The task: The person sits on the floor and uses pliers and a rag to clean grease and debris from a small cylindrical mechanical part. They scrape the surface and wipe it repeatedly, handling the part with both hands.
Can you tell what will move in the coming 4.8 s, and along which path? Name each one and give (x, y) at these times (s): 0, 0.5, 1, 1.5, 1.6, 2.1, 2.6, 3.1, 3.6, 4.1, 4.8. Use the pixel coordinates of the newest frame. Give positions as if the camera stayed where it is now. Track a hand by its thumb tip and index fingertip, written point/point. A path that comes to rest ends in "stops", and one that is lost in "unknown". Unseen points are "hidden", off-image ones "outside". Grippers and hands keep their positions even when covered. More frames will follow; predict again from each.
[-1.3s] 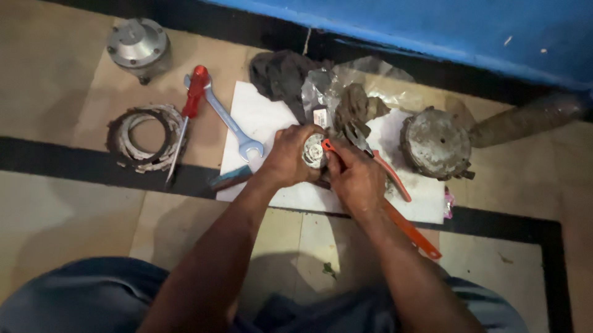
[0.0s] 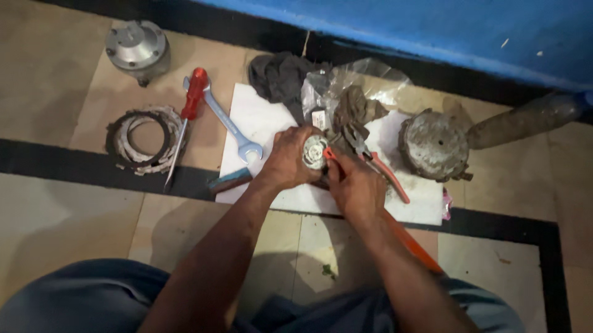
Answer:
orange hacksaw blade: (386, 215) (384, 211) (387, 211) (388, 209) (385, 209) (387, 211) (386, 209) (390, 176) (397, 183) (398, 183) (402, 176)
left hand: (320, 173)/(319, 136) (323, 163)/(316, 130) (328, 159)/(319, 132) (328, 165)/(320, 133) (328, 164)/(320, 133) (329, 162)/(320, 131) (323, 166)/(319, 133) (325, 186)/(327, 141) (323, 185)/(329, 141) (323, 189)/(329, 141) (318, 185)/(328, 142)

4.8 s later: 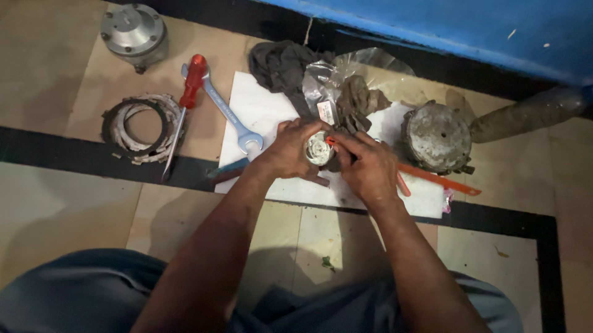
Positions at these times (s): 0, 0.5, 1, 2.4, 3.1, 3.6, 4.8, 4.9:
small cylindrical metal part: (320, 149) (317, 147) (315, 149) (344, 123) (329, 134) (318, 140) stops
orange hacksaw blade: (404, 167) (402, 163) (402, 163) (374, 168) (402, 184) stops
left hand: (318, 176)/(329, 133) (320, 177)/(329, 133) (321, 177)/(329, 132) (342, 141)/(344, 95) (309, 124)/(316, 110) (297, 116)/(314, 115) (297, 117)/(318, 118) (297, 116)/(323, 118)
right hand: (335, 146)/(330, 132) (332, 145)/(328, 128) (334, 146)/(327, 132) (364, 137)/(367, 115) (342, 143)/(348, 133) (336, 141)/(340, 130) (330, 146)/(334, 140) (332, 144)/(337, 140)

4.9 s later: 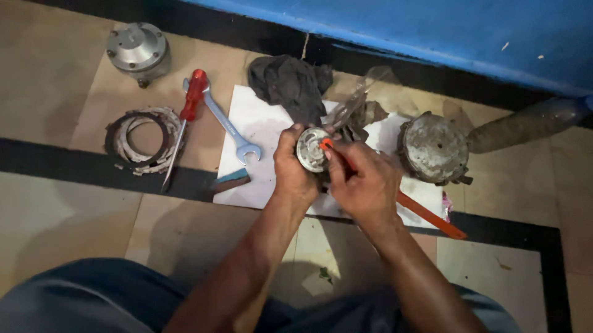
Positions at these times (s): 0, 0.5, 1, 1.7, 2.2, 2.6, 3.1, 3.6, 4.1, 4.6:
right hand: (326, 156)/(331, 153) (330, 156)/(336, 151) (332, 156)/(336, 149) (328, 158)/(335, 152) (329, 157)/(336, 151) (329, 157)/(334, 150) (326, 157)/(331, 149) (328, 157)/(334, 151) (330, 157)/(336, 151) (338, 152)/(341, 142)

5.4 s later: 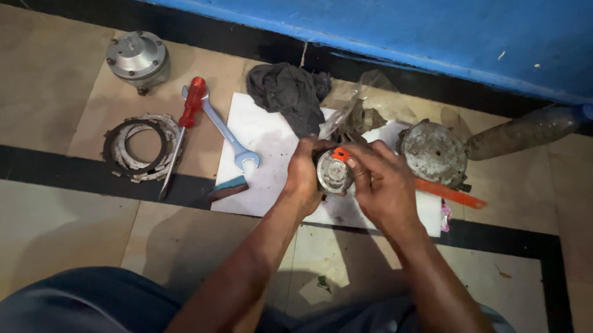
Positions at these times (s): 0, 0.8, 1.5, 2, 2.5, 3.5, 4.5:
small cylindrical metal part: (334, 171) (331, 174) (332, 174) (332, 172) (333, 172) (327, 169) (331, 152)
orange hacksaw blade: (412, 181) (400, 181) (411, 172) (398, 187) (404, 188) (397, 188) (414, 202)
left hand: (311, 137)/(335, 144) (310, 143)/(335, 143) (309, 143)/(342, 153) (311, 142)/(331, 144) (305, 144)/(329, 148) (299, 138)/(322, 141) (304, 134)/(332, 138)
right hand: (350, 159)/(346, 142) (339, 158)/(337, 142) (349, 160)/(343, 147) (340, 155)/(339, 136) (344, 153)/(347, 137) (335, 159)/(335, 138) (322, 177)/(325, 160)

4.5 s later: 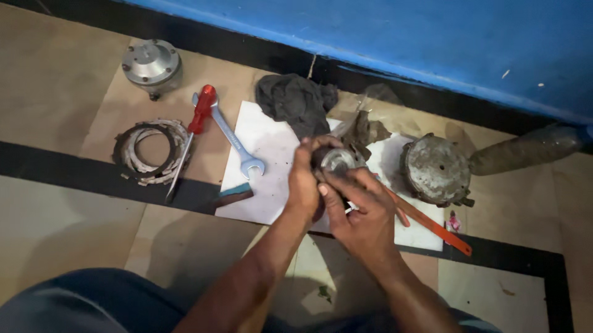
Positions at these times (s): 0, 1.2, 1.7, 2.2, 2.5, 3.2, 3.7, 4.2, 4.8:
small cylindrical metal part: (335, 162) (335, 177) (333, 175) (338, 166) (336, 174) stops
left hand: (310, 144)/(337, 148) (311, 149)/(335, 152) (313, 150)/(337, 153) (312, 148)/(337, 153) (316, 151)/(339, 157) (316, 143)/(338, 148) (309, 146)/(336, 150) (320, 147)/(342, 143) (323, 149)/(351, 152)
right hand: (326, 187)/(330, 170) (340, 179)/(338, 169) (340, 178)/(338, 169) (338, 173)/(338, 166) (345, 176)/(343, 165) (340, 174)/(336, 165) (332, 183)/(332, 173) (341, 200)/(340, 187) (337, 180)/(336, 175)

